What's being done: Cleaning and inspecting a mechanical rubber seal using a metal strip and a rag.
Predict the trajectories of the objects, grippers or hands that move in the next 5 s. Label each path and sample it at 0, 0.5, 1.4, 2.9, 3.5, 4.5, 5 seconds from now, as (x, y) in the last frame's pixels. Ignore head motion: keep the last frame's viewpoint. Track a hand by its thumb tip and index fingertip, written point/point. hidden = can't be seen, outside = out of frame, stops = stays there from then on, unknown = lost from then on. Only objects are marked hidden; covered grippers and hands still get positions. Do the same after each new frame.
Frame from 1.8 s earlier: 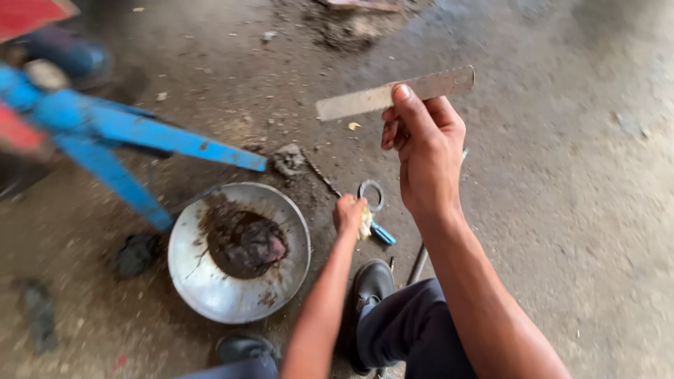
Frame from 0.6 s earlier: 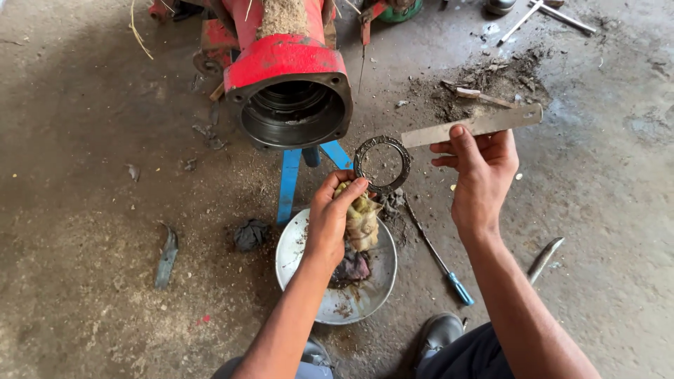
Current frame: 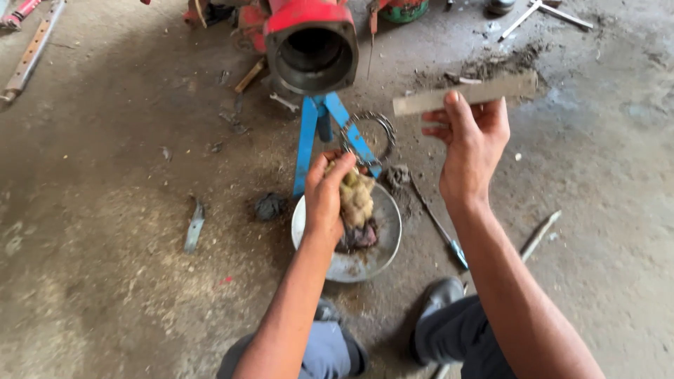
flat metal strip (saw blade): (464, 95) (437, 120) (408, 163) (407, 169) (413, 165) (411, 159) (409, 156)
black rubber seal ring: (368, 139) (368, 149) (315, 180) (332, 175) (337, 175) (344, 183) (347, 190)
stained yellowish rag: (356, 198) (355, 199) (323, 240) (341, 239) (336, 239) (327, 235) (325, 238)
left hand: (350, 158)/(350, 156) (355, 164)/(354, 163) (311, 204)/(307, 200) (330, 203)/(325, 196) (327, 200)/(327, 191) (326, 199)/(332, 194) (328, 202)/(334, 196)
right hand: (454, 94)/(461, 92) (428, 121)/(434, 118) (399, 161)/(399, 162) (400, 166)/(400, 170) (405, 161)/(405, 165) (402, 157)/(401, 159) (399, 158)/(396, 157)

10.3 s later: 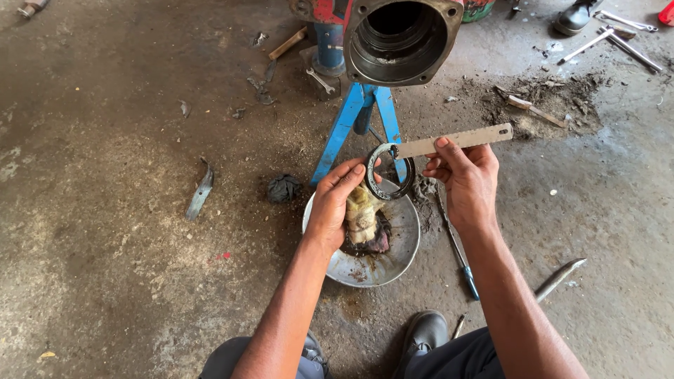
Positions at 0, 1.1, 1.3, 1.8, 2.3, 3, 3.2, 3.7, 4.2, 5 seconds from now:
flat metal strip (saw blade): (454, 141) (446, 141) (446, 141) (442, 142) (440, 144) (432, 148) (438, 146) (436, 146) (428, 152) (438, 161)
black rubber seal ring: (390, 172) (391, 177) (391, 177) (392, 180) (393, 182) (395, 189) (396, 189) (396, 191) (398, 199) (398, 202)
left hand: (361, 168)/(375, 162) (362, 168)/(377, 165) (361, 169)/(377, 165) (361, 168)/(375, 167) (361, 168)/(376, 168) (364, 171)/(375, 171) (364, 170)/(376, 171) (366, 171)/(378, 172) (368, 175)/(378, 177) (369, 178)/(379, 181)
right hand: (445, 141)/(446, 141) (437, 143)/(438, 142) (436, 143)/(439, 142) (434, 144)/(436, 142) (432, 145)/(434, 144) (426, 148)/(426, 146) (432, 146)/(433, 144) (428, 148)/(432, 145) (421, 156)/(424, 150) (433, 166)/(434, 163)

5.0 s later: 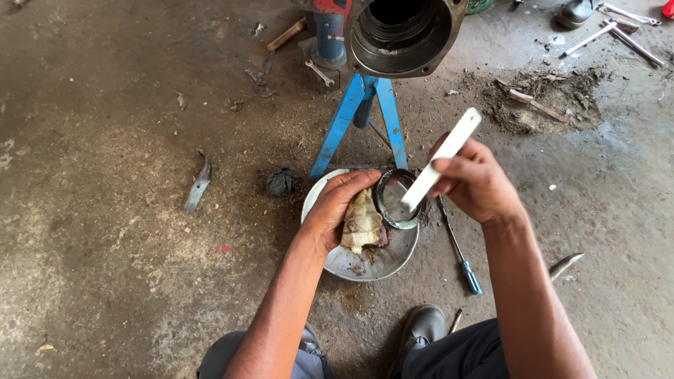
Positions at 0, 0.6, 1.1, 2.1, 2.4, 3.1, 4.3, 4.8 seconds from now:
flat metal strip (saw blade): (441, 158) (450, 141) (446, 144) (442, 145) (441, 145) (444, 145) (452, 139) (454, 136)
black rubber seal ring: (400, 199) (378, 161) (373, 153) (377, 149) (377, 148) (378, 142) (365, 143) (363, 146)
stained yellowish rag: (361, 220) (354, 206) (351, 204) (353, 205) (354, 205) (357, 202) (352, 200) (350, 200)
left hand: (372, 174)/(381, 177) (355, 166)/(365, 160) (344, 166)/(357, 159) (347, 165)/(355, 156) (347, 165)/(355, 158) (351, 166)/(358, 157) (348, 160)/(352, 157) (343, 160)/(350, 156)
right hand: (437, 163)/(437, 160) (453, 138)/(452, 141) (447, 141)/(441, 141) (440, 144)/(435, 142) (438, 144)/(433, 143) (440, 144)/(437, 142) (455, 137)/(454, 142) (457, 133)/(454, 137)

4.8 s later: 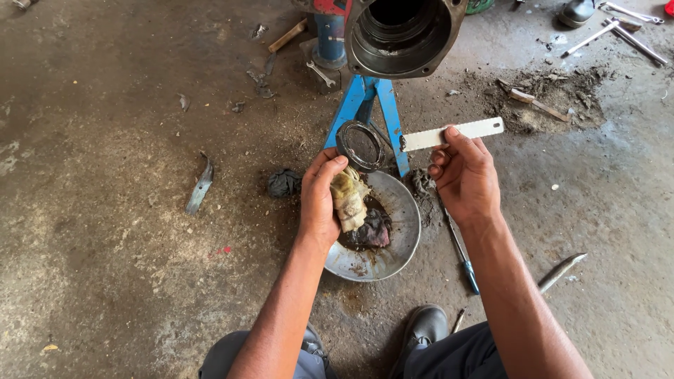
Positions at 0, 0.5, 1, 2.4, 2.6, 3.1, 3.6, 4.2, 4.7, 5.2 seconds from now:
flat metal strip (saw blade): (452, 134) (452, 133) (451, 140) (447, 148) (452, 143) (448, 143) (438, 146) (437, 145) (447, 138) (415, 150)
black rubber seal ring: (360, 145) (375, 158) (389, 184) (381, 179) (380, 166) (370, 146) (372, 160) (373, 172) (347, 162) (340, 156)
stained yellowish rag: (349, 199) (361, 205) (363, 215) (356, 216) (354, 211) (354, 202) (363, 208) (372, 214) (354, 202) (348, 192)
left hand: (341, 159)/(348, 155) (370, 176)/(370, 173) (374, 186)/(380, 184) (352, 179)/(364, 178) (345, 171)/(360, 165) (340, 161)/(354, 154) (352, 167)/(360, 161) (373, 177)/(373, 178) (343, 162)/(345, 166) (336, 154)/(336, 160)
right hand: (455, 131)/(452, 135) (456, 129)/(453, 137) (455, 135)/(454, 142) (452, 140)/(450, 146) (457, 137)/(454, 144) (452, 137)/(448, 145) (443, 140)/(443, 152) (441, 140)/(439, 150) (448, 134)/(447, 140) (414, 151)/(406, 144)

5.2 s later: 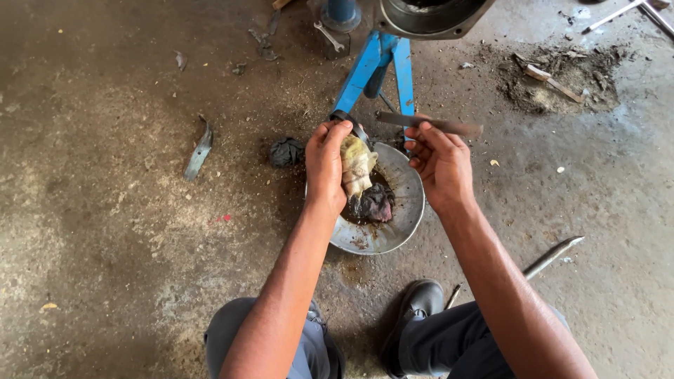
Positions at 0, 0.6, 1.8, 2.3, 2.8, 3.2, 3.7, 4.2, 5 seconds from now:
flat metal strip (saw blade): (430, 124) (408, 141) (401, 218) (389, 219) (381, 232) (389, 232) (392, 151) (425, 111) (420, 151)
black rubber seal ring: (351, 126) (359, 124) (369, 131) (366, 133) (371, 134) (371, 132) (362, 129) (362, 122) (376, 127)
stained yellowish rag: (356, 165) (364, 163) (371, 168) (369, 170) (373, 172) (372, 172) (354, 168) (342, 171) (373, 162)
left hand: (346, 123)/(345, 130) (357, 120)/(356, 129) (368, 131)/(368, 139) (366, 133)/(366, 142) (371, 134)/(370, 142) (369, 131)/(367, 139) (351, 125)/(360, 126) (349, 127)/(357, 130) (377, 155)/(374, 148)
right hand: (429, 125)/(420, 118) (407, 144)/(401, 132) (397, 217)/(397, 209) (386, 231)/(388, 213) (386, 251)/(386, 237) (393, 246)/(391, 242) (401, 155)/(405, 158) (433, 113)/(436, 111) (399, 124)/(399, 137)

